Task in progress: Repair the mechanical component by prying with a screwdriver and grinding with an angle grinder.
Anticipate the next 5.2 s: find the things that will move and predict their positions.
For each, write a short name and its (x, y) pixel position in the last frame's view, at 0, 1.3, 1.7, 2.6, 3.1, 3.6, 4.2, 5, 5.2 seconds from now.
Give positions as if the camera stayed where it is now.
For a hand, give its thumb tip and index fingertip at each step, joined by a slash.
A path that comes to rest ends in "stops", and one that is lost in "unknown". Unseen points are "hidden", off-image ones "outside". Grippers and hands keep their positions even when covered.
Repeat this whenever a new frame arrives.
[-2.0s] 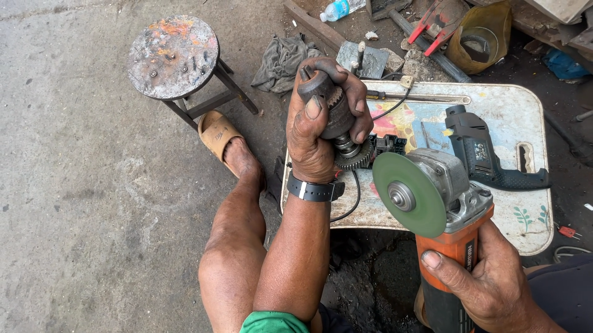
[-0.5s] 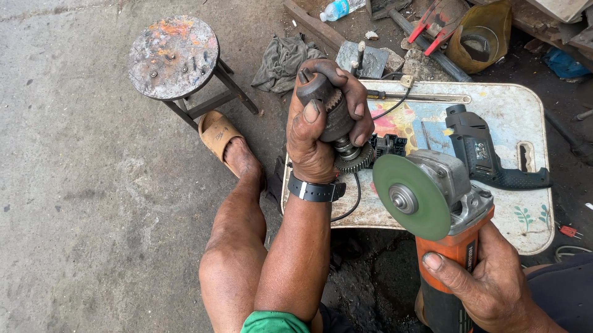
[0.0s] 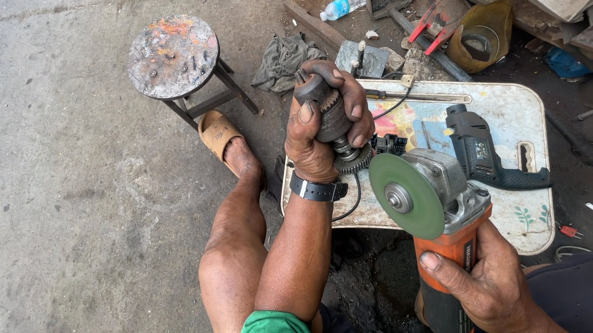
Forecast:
orange and grey angle grinder: (445, 242) (443, 244) (443, 241) (468, 227) outside outside outside (513, 189) (511, 183)
drill chuck with spindle and gear: (333, 119) (325, 121) (333, 123) (332, 116) (456, 195) (501, 233) (475, 219) (334, 160) (325, 165)
left hand: (314, 109)/(336, 85) (306, 111)/(327, 86) (316, 114)/(336, 88) (306, 90)/(330, 80) (495, 228)/(473, 191) (540, 271)/(508, 225) (514, 258)/(476, 208) (307, 133)/(316, 142) (302, 137)/(316, 144)
right hand: (435, 258)/(449, 195) (435, 260)/(447, 199) (433, 256)/(443, 196) (467, 239)/(461, 198) outside outside outside (520, 177)/(497, 172) (518, 172)/(493, 165)

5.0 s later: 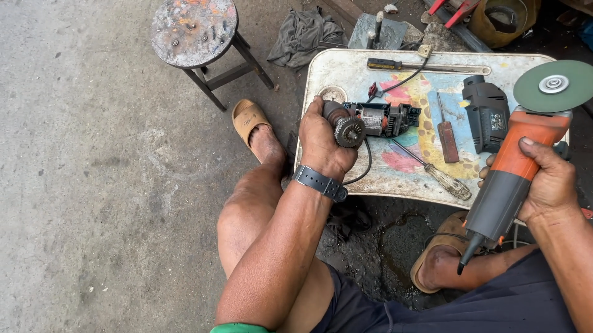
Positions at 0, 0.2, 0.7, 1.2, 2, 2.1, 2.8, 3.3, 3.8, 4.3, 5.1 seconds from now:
orange and grey angle grinder: (519, 157) (517, 151) (517, 156) (510, 156) (496, 161) (496, 161) (492, 151) (500, 149) (499, 146) (501, 144) (528, 107)
drill chuck with spindle and gear: (343, 124) (334, 129) (338, 143) (341, 146) (341, 146) (342, 146) (325, 120) (359, 120) (358, 123) (357, 126) (359, 138)
left hand: (318, 97)/(327, 107) (314, 101)/(326, 109) (312, 109)/(346, 93) (321, 110)/(345, 98) (322, 111)/(338, 124) (320, 114)/(337, 125) (303, 101)/(313, 104) (342, 95)/(361, 101) (337, 98)/(348, 103) (329, 102)/(340, 109) (342, 105)/(352, 114)
right hand: (527, 143)/(505, 141) (524, 139)/(502, 135) (529, 143)/(502, 145) (525, 144)/(500, 146) (509, 147)/(498, 137) (506, 146)/(498, 146) (500, 135)/(490, 138) (507, 128)/(504, 131) (508, 127)/(510, 127) (512, 124)/(514, 122) (531, 96)/(513, 106)

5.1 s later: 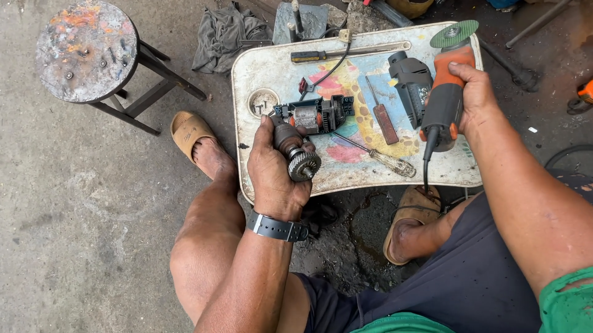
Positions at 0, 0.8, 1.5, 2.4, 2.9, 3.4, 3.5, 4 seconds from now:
orange and grey angle grinder: (448, 81) (451, 91) (455, 106) stops
drill chuck with spindle and gear: (293, 149) (310, 95) (289, 155) (255, 143) (262, 143) (241, 142) (230, 142) (342, 184)
left hand: (266, 119)/(279, 126) (285, 64)/(285, 47) (264, 134)/(266, 105) (225, 121)/(235, 121) (233, 119)/(254, 119) (214, 121)/(220, 116) (199, 123)/(203, 115) (334, 153)/(328, 144)
right hand: (452, 65)/(438, 77) (457, 81)/(438, 104) (446, 105)/(454, 102) (489, 71)/(493, 70) unknown

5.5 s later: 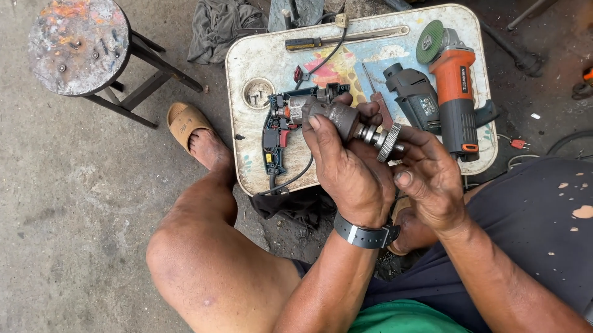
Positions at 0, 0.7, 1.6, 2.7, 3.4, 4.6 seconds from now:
drill chuck with spindle and gear: (352, 126) (478, 186) (475, 197) (475, 209) (479, 216) (478, 208)
left hand: (316, 122)/(331, 107) (475, 222)/(451, 174) (493, 238)/(461, 177) (467, 220)/(453, 199) (491, 255)/(467, 195) (480, 244)/(468, 193)
right hand: (404, 177)/(400, 132) (522, 177)/(476, 135) (502, 183)/(455, 160) (474, 215)/(456, 188) (479, 228)/(468, 193) (490, 211)/(467, 184)

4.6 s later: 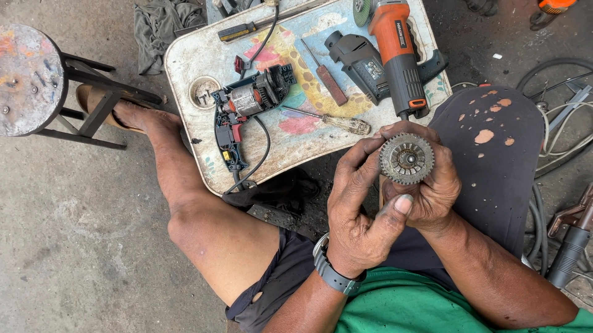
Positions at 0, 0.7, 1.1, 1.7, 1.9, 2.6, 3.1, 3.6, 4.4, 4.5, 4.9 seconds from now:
drill chuck with spindle and gear: (406, 161) (379, 152) (376, 150) (372, 151) (371, 151) (370, 151) (378, 157) (388, 169) (403, 190) (402, 191) (397, 191)
left hand: (402, 198)/(388, 148) (369, 163)/(361, 142) (371, 158)/(352, 135) (363, 149)/(355, 134) (358, 148)/(355, 134) (361, 157)/(359, 132) (391, 181)/(364, 138) (406, 199)/(368, 147) (423, 219)/(379, 168) (421, 220)/(379, 168) (418, 218)/(375, 168)
right hand: (424, 162)/(400, 139) (385, 146)/(381, 142) (382, 146)/(378, 143) (377, 148)/(373, 140) (374, 148)/(371, 140) (369, 154)/(379, 145) (377, 172)/(391, 148) (383, 198)/(402, 156) (400, 185)/(393, 167) (399, 180)/(392, 167) (394, 191)/(389, 166)

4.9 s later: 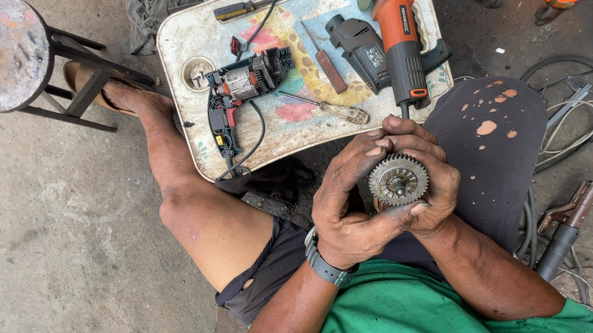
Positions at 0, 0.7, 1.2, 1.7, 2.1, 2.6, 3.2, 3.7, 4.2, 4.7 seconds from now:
drill chuck with spindle and gear: (398, 179) (396, 176) (392, 178) (372, 151) (376, 160) (362, 143) (374, 6) (342, 39) (340, 38) (354, 30)
left hand: (419, 207)/(378, 153) (418, 202)/(376, 150) (414, 205)/(368, 155) (379, 173)/(347, 130) (344, 155)/(342, 140) (334, 137)/(328, 128) (249, 105)/(229, 73) (257, 106)/(241, 62) (255, 104)/(247, 59) (256, 111)/(253, 55)
right hand: (394, 180)/(390, 154) (396, 182)/(386, 154) (398, 212)/(403, 149) (377, 178)/(387, 129) (368, 176)/(374, 136) (364, 153)/(365, 131) (376, 10)/outside (339, 52)/(338, 26) (337, 59)/(338, 26) (355, 55)/(348, 11)

